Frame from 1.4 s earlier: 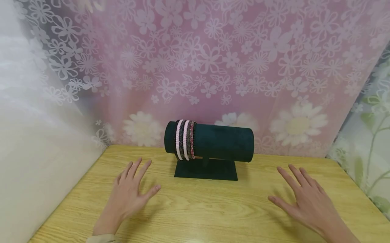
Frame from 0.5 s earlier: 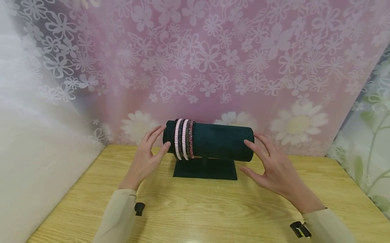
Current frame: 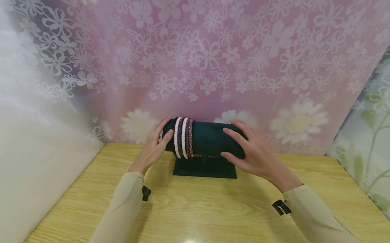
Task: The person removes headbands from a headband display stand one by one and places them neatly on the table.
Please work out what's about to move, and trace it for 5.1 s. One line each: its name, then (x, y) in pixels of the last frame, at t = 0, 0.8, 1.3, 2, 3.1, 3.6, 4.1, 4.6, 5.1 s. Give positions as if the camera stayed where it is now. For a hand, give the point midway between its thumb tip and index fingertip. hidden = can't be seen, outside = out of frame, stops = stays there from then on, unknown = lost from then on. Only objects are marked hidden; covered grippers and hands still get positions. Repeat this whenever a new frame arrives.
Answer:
red-pink patterned toothed headband: (191, 137) (191, 137) (191, 137) (193, 137) (196, 138) (200, 138) (205, 139) (209, 138) (215, 139)
right hand: (227, 142) (202, 135) (195, 132) (195, 132) (198, 136) (201, 137) (206, 137) (210, 137) (216, 138)

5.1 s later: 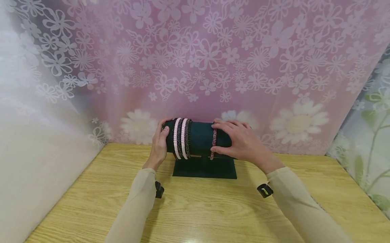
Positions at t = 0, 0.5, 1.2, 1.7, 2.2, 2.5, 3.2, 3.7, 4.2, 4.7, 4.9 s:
red-pink patterned toothed headband: (215, 139) (220, 140) (224, 140) (229, 140) (233, 140) (236, 141) (239, 141) (241, 141) (245, 142) (249, 141) (251, 141)
right hand: (216, 138) (220, 138) (225, 139) (230, 140) (235, 140) (237, 141) (239, 141) (242, 141) (246, 141) (249, 139) (250, 139)

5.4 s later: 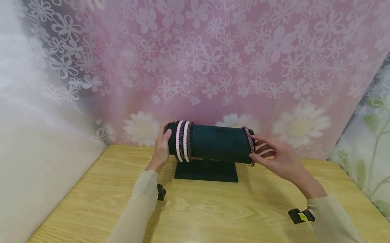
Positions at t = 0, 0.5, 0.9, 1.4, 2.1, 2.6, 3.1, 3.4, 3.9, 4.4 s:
red-pink patterned toothed headband: (251, 144) (253, 143) (256, 143) (261, 144) (269, 153) (282, 165) (289, 171) (295, 174) (302, 178) (304, 178)
right hand: (255, 147) (257, 149) (260, 150) (270, 153) (282, 171) (293, 177) (300, 181) (305, 183) (312, 187) (319, 186)

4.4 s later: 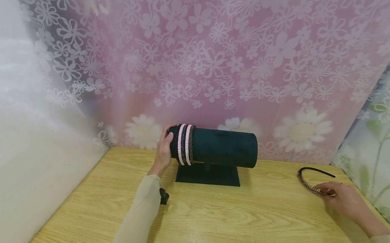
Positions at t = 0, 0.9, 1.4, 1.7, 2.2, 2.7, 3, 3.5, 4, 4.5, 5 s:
red-pink patterned toothed headband: (310, 186) (315, 185) (318, 185) (318, 185) (332, 185) stops
right hand: (321, 191) (332, 190) (335, 191) (334, 187) (314, 177) (301, 172) (296, 168) (286, 161) (275, 154) (266, 150) (257, 147)

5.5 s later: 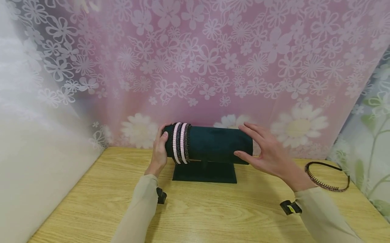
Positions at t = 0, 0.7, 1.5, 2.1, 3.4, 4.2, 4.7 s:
right hand: (243, 141) (230, 138) (214, 137) (202, 136) (191, 136) (192, 136) (195, 136)

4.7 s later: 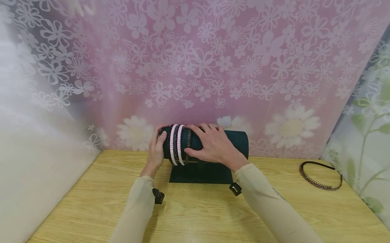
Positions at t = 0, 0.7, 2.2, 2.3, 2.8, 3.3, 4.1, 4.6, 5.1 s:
dark brown patterned headband: (189, 143) (193, 143) (208, 145) (209, 145) (213, 146) (218, 146) (222, 146) (227, 146) (230, 146)
right hand: (191, 138) (196, 140) (210, 145) (211, 145) (215, 145) (218, 145) (224, 146) (227, 147) (231, 147)

